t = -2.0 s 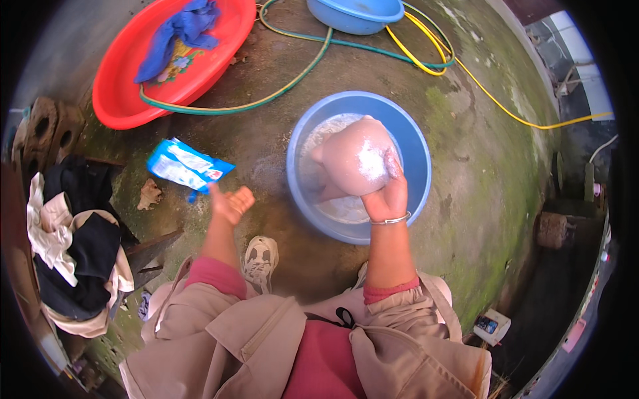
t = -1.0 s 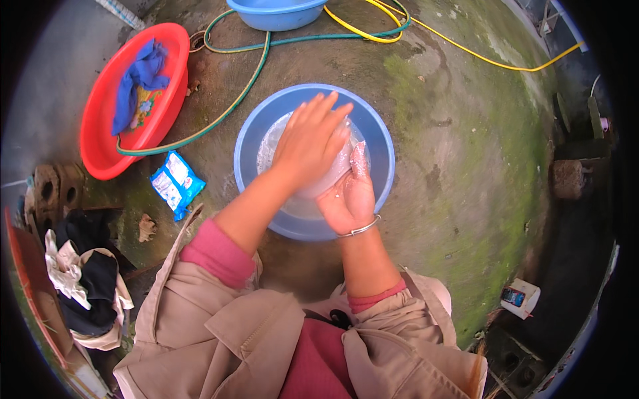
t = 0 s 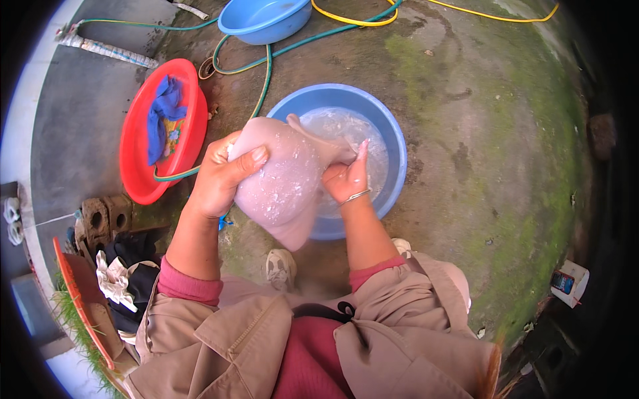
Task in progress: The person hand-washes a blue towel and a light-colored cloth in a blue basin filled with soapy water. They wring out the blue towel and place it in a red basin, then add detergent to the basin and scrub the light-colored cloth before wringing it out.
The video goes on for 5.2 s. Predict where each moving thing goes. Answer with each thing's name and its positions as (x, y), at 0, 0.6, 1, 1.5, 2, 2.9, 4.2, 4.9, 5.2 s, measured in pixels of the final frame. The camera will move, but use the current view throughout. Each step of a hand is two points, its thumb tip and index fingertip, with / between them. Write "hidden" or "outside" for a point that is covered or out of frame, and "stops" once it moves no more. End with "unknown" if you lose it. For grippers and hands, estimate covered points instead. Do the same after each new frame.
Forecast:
light pink cloth garment: (285, 175) (308, 129) (294, 153) (257, 137) (273, 135) (287, 124) (299, 142) (297, 142) (301, 129)
left hand: (261, 153)/(270, 139) (259, 136)/(257, 127) (254, 131)/(269, 132) (230, 122)/(245, 119) (253, 130)/(255, 114) (248, 132)/(249, 107) (268, 127)/(265, 110) (259, 102)/(262, 103) (203, 108)/(215, 106)
right hand: (351, 139)/(325, 138) (343, 128)/(346, 112) (306, 152)/(301, 142) (271, 157)/(271, 137) (288, 128)/(300, 120) (316, 149)/(315, 138) (308, 153)/(302, 129) (302, 159)/(301, 133) (318, 142)/(323, 121)

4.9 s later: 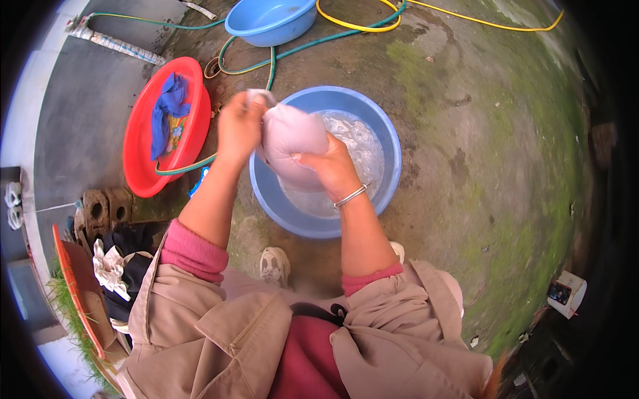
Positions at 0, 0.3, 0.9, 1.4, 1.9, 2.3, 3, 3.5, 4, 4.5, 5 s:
light pink cloth garment: (293, 140) (296, 128) (331, 125) (338, 140) (339, 142) (338, 142) (345, 141) (313, 130) (276, 105) (344, 152) (341, 129)
left hand: (258, 100)/(261, 102) (204, 104)/(216, 103) (240, 132)/(250, 119) (327, 261)/(321, 258) (323, 263)/(320, 259) (316, 255)/(314, 252) (321, 246)/(320, 244) (307, 147)/(299, 118) (254, 89)/(245, 77) (337, 178)/(336, 163) (350, 136)/(333, 145)
right hand: (296, 156)/(297, 132) (312, 140)/(319, 120) (329, 137)/(339, 119) (336, 145)/(345, 129) (340, 147)/(349, 130) (337, 150)/(347, 137) (347, 144)/(355, 127) (319, 155)/(317, 129) (309, 143)/(312, 129) (339, 129)/(330, 128) (345, 130)/(324, 130)

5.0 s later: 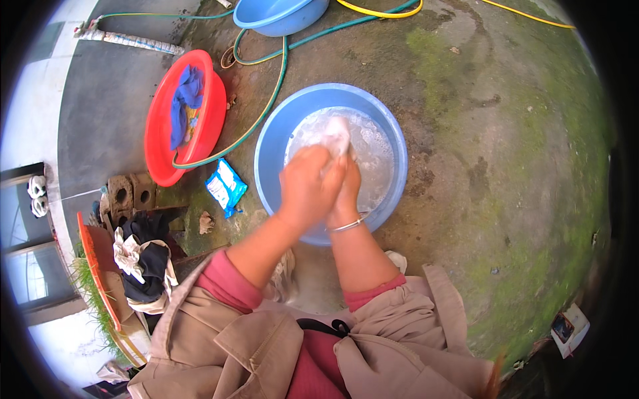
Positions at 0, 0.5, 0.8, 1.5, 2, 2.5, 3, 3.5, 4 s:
light pink cloth garment: (332, 140) (319, 153) (328, 147) (323, 156) (327, 167) (324, 194) (295, 183) (347, 153) (344, 167)
left hand: (338, 151)/(320, 160) (309, 122)/(303, 136) (291, 145)/(313, 146) (293, 162)/(304, 136) (310, 144)/(314, 136) (318, 143)/(321, 134) (322, 141)/(326, 135) (317, 144)/(336, 137) (344, 205)/(342, 186)
right hand: (339, 139)/(318, 138) (322, 145)/(305, 139) (366, 122)/(339, 114) (353, 135)/(350, 124) (335, 150)/(325, 145) (346, 165)/(340, 165) (340, 158)/(330, 165) (385, 131)/(353, 122) (366, 147)/(343, 137)

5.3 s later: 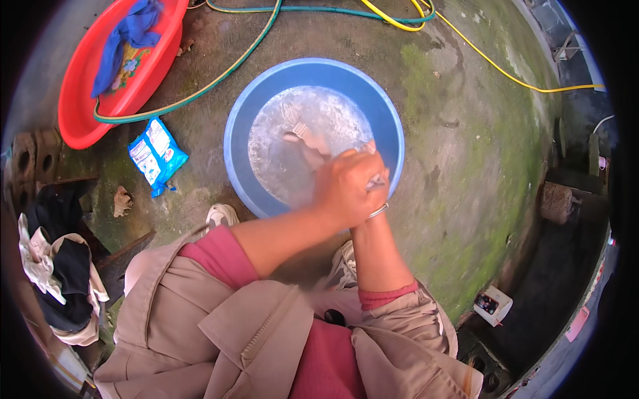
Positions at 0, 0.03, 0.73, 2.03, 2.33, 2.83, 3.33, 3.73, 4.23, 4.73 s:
light pink cloth garment: (319, 155) (317, 148) (320, 157) (369, 122) (369, 121) (346, 133) (346, 139) (355, 140) (349, 145) (348, 150)
left hand: (373, 156)/(359, 158) (372, 153)/(359, 154) (382, 163)/(367, 167) (358, 148)/(351, 108) (357, 137)/(352, 104) (300, 101)/(310, 96) (338, 113)/(355, 99) (329, 142)/(368, 102) (311, 134)/(350, 101) (323, 148)/(385, 96)
right hand: (367, 148)/(346, 147) (362, 150)/(343, 150) (373, 142)/(347, 135) (391, 134)/(364, 123) (384, 132)/(359, 126) (430, 133)/(406, 132) (394, 137)/(404, 120) (348, 140)/(361, 109) (389, 147)/(378, 134) (349, 165)/(345, 131)

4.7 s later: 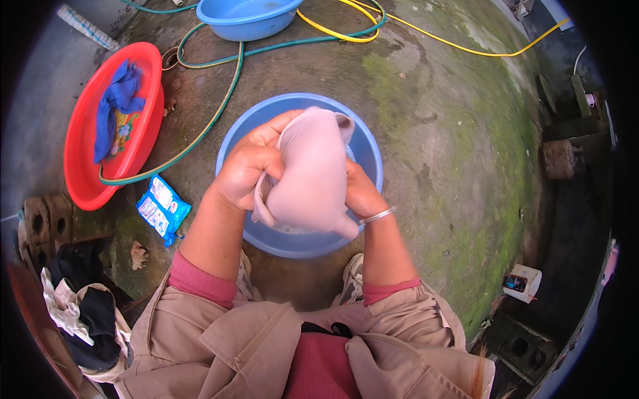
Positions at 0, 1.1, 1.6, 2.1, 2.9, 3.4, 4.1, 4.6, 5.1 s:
light pink cloth garment: (312, 172) (313, 185) (352, 172) (348, 184) (330, 187) (340, 170) (330, 175) (282, 165) (310, 142)
left hand: (277, 175)/(323, 116) (319, 142)/(313, 132) (342, 187)/(336, 179) (354, 175)/(334, 179) (325, 157)/(322, 148) (322, 169)/(338, 152) (325, 185)/(314, 186) (270, 127)/(272, 138) (260, 112)/(262, 106)
right hand: (322, 184)/(313, 155) (329, 162)/(320, 149) (366, 146)/(351, 146) (355, 153)/(338, 166) (355, 141)/(336, 148) (367, 155)/(329, 148) (320, 152)/(307, 157) (285, 144)/(271, 146) (298, 121)/(280, 125)

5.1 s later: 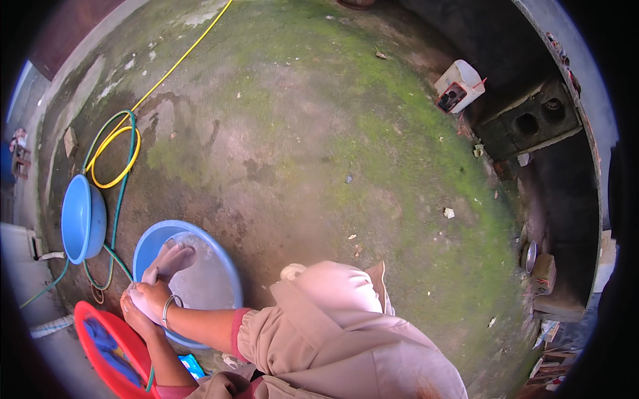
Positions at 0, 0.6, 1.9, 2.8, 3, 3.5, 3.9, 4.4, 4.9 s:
light pink cloth garment: (160, 271) (144, 260) (164, 286) (159, 289) (168, 290) (162, 297) (165, 293) (146, 292) (160, 300)
left hand: (125, 295)/(126, 287) (111, 292)/(125, 276) (146, 287)/(141, 282) (185, 305)/(179, 301) (153, 285)/(151, 289) (132, 272)/(141, 281) (138, 282)/(147, 289) (131, 296)/(125, 295) (140, 286)/(134, 283)
right hand: (135, 279)/(136, 289) (123, 279)/(124, 280) (149, 283)/(151, 287) (158, 261)/(148, 282) (157, 283)/(151, 287) (163, 285)/(159, 290) (160, 285)/(154, 290) (155, 281)/(157, 296) (158, 285)/(154, 287)

